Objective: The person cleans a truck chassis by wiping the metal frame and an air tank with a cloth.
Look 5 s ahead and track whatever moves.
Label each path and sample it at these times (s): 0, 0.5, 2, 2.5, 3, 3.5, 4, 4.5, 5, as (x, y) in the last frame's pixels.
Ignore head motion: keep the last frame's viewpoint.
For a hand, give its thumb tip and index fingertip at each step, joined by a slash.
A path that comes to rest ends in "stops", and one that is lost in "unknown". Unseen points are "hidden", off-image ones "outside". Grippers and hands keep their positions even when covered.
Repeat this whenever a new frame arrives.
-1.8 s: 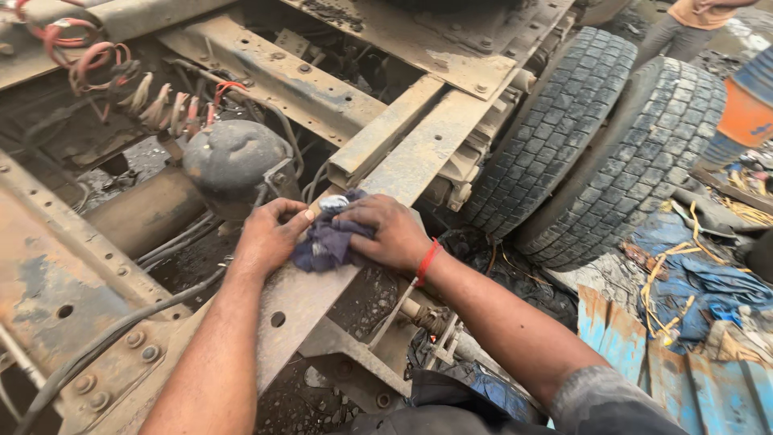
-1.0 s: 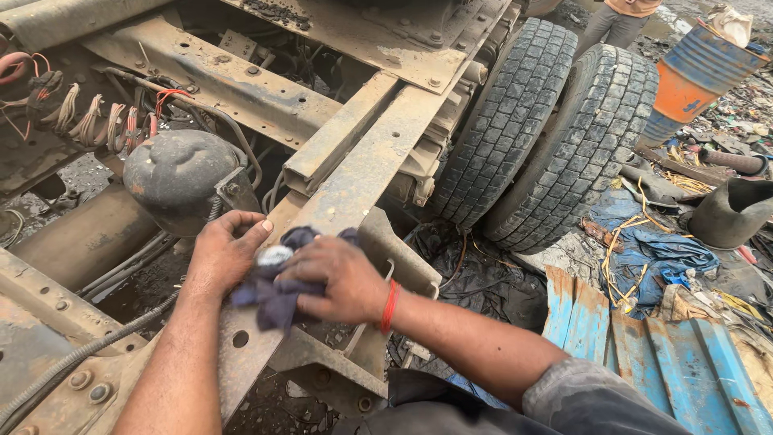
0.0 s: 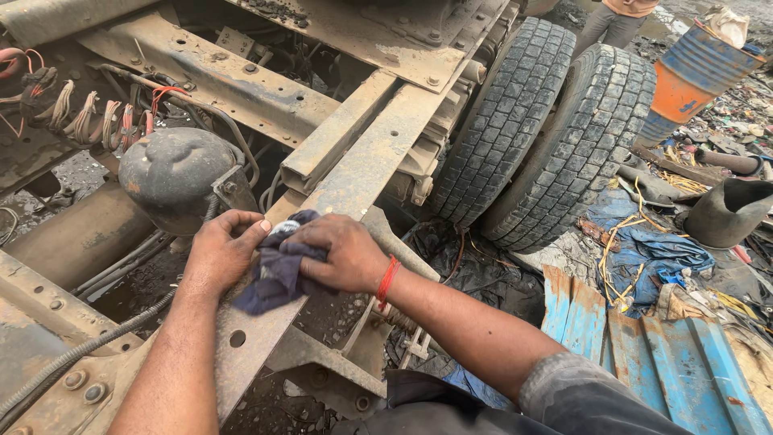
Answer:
dark blue cloth: (277, 268) (260, 316) (282, 250) (276, 256) (250, 329) (238, 361) (248, 324) (290, 246) (291, 247)
right hand: (298, 267)/(286, 252) (288, 306)/(276, 291) (298, 257)/(289, 239) (296, 259)/(287, 242) (285, 318)/(269, 302) (273, 359)/(258, 342) (278, 329)/(265, 313) (309, 248)/(305, 232) (307, 252)/(299, 237)

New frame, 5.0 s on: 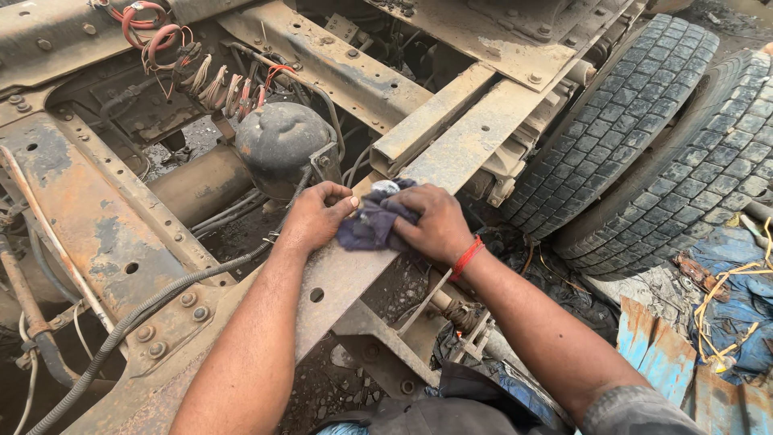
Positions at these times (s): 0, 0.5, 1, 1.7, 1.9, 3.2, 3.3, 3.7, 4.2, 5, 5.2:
dark blue cloth: (374, 220) (341, 276) (325, 312) (331, 301) (380, 213) (554, 119) (581, 108) (580, 115) (467, 92) (477, 116) (441, 84)
right hand: (388, 227)/(383, 212) (367, 270)/(358, 255) (348, 332)/(334, 309) (356, 316)/(342, 291) (390, 222)/(388, 208) (566, 97)/(607, 47) (587, 82)/(634, 32) (579, 91)/(628, 38) (472, 54)/outside (451, 99)/(461, 50) (394, 53)/outside

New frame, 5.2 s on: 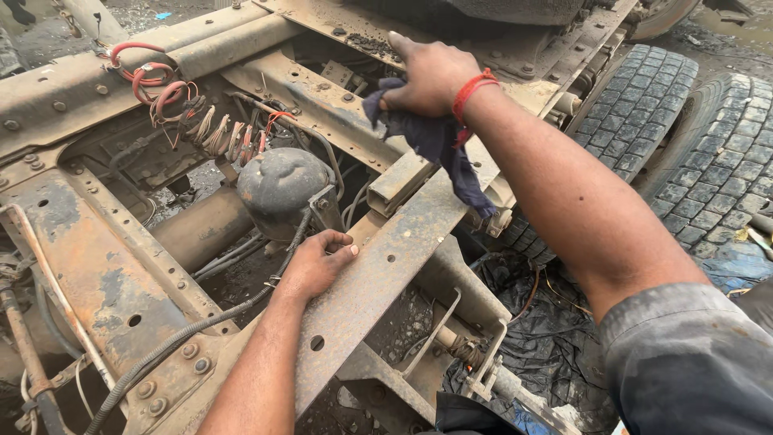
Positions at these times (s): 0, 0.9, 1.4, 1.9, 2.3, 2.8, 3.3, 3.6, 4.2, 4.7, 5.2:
dark blue cloth: (430, 135) (361, 316) (555, 174) (355, 338) (558, 158) (688, 190) (319, 361) (359, 308) (385, 253) (346, 308) (402, 228)
left hand: (357, 251)/(348, 241) (350, 241)/(348, 236) (356, 252)/(351, 246) (356, 253)/(354, 247) (355, 250)/(349, 243) (358, 252)/(351, 244) (355, 258)/(348, 246) (354, 255)/(347, 246) (353, 259)/(346, 252) (351, 261)/(343, 255) (362, 267)/(352, 259)
right hand: (383, 110)/(392, 34) (388, 339)/(359, 318) (573, 154)/(569, 144) (374, 357)/(361, 326) (574, 155)/(582, 145) (728, 171)/(744, 163) (343, 383)/(323, 344) (358, 315)/(355, 284) (392, 265)/(397, 242) (346, 334)/(339, 334) (407, 207)/(406, 158)

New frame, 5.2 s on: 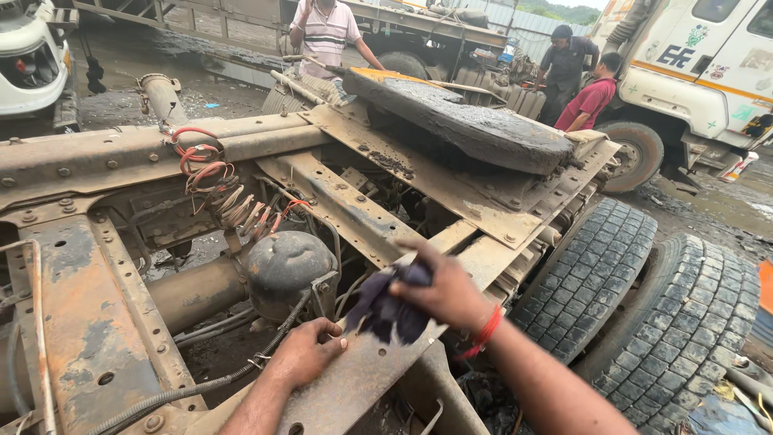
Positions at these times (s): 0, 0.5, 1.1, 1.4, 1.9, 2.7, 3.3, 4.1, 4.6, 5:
dark blue cloth: (389, 307) (392, 249) (251, 276) (256, 234) (288, 220) (277, 228) (292, 249) (285, 237) (293, 233) (286, 231)
left hand: (343, 343)/(335, 334) (349, 340)/(338, 330) (300, 287)/(283, 271) (259, 229)/(252, 218) (293, 224)/(276, 209) (321, 237)/(318, 227) (315, 275)/(318, 256) (305, 252)/(295, 233) (320, 269)/(325, 253) (309, 232)/(298, 223)
right hand: (397, 288)/(402, 245) (386, 240)/(380, 208) (264, 257)/(267, 243) (277, 222)/(261, 220) (318, 233)/(322, 215) (313, 238)/(322, 225) (320, 223)/(329, 222) (308, 240)/(319, 226) (316, 228)/(323, 229) (316, 227)/(324, 230)

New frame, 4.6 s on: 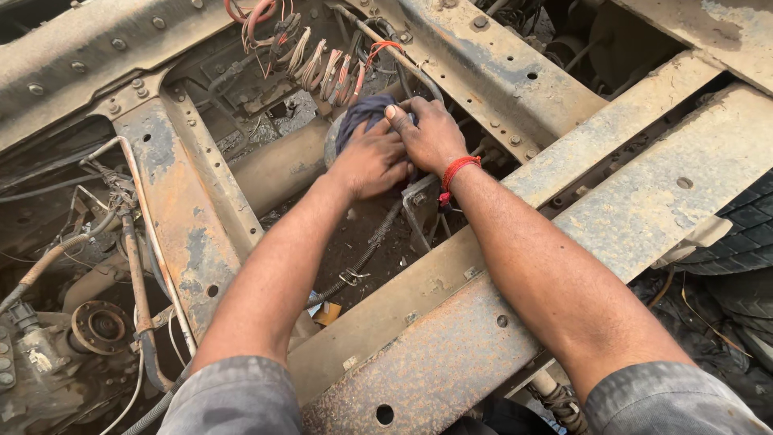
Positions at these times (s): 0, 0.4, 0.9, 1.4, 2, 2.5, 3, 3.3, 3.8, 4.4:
dark blue cloth: (362, 121) (354, 116) (320, 120) (369, 131) (353, 106) (382, 121) (353, 108) (349, 124) (347, 109) (341, 132)
left hand: (405, 171)/(412, 145) (386, 114)/(370, 99) (338, 118)/(321, 118) (392, 184)/(406, 163) (358, 116)/(342, 110) (415, 176)/(420, 156) (402, 108)/(385, 95) (371, 144)/(341, 121) (415, 126)/(412, 105) (364, 140)/(326, 126)
right hand: (392, 114)/(404, 110) (392, 113)/(406, 112) (391, 105)/(406, 110) (399, 96)/(412, 103) (398, 100)/(414, 110) (412, 98)/(423, 105) (407, 99)/(419, 106) (403, 98)/(417, 104) stops

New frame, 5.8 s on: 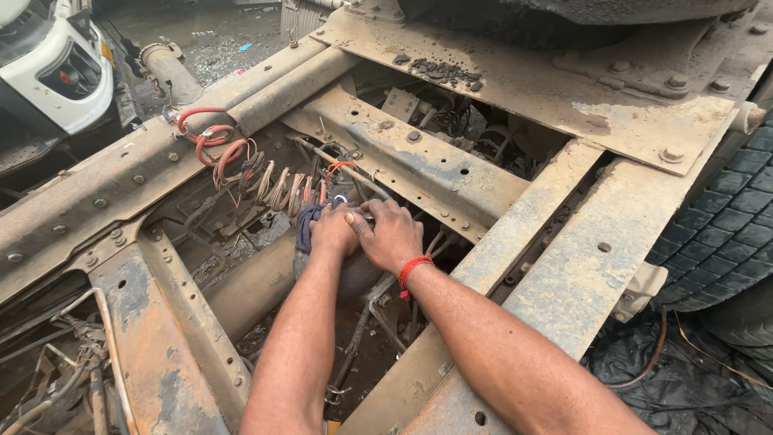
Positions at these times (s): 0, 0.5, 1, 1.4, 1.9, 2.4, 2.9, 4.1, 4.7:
dark blue cloth: (314, 225) (301, 253) (313, 233) (320, 262) (308, 237) (329, 223) (319, 249) (319, 242) (319, 230)
left hand: (371, 227)/(366, 209) (316, 264)/(286, 259) (343, 222)/(330, 213) (356, 304)/(361, 267) (362, 259)/(353, 223) (339, 224)/(316, 217) (363, 290)/(360, 243) (364, 289)/(368, 260) (354, 236)/(324, 209)

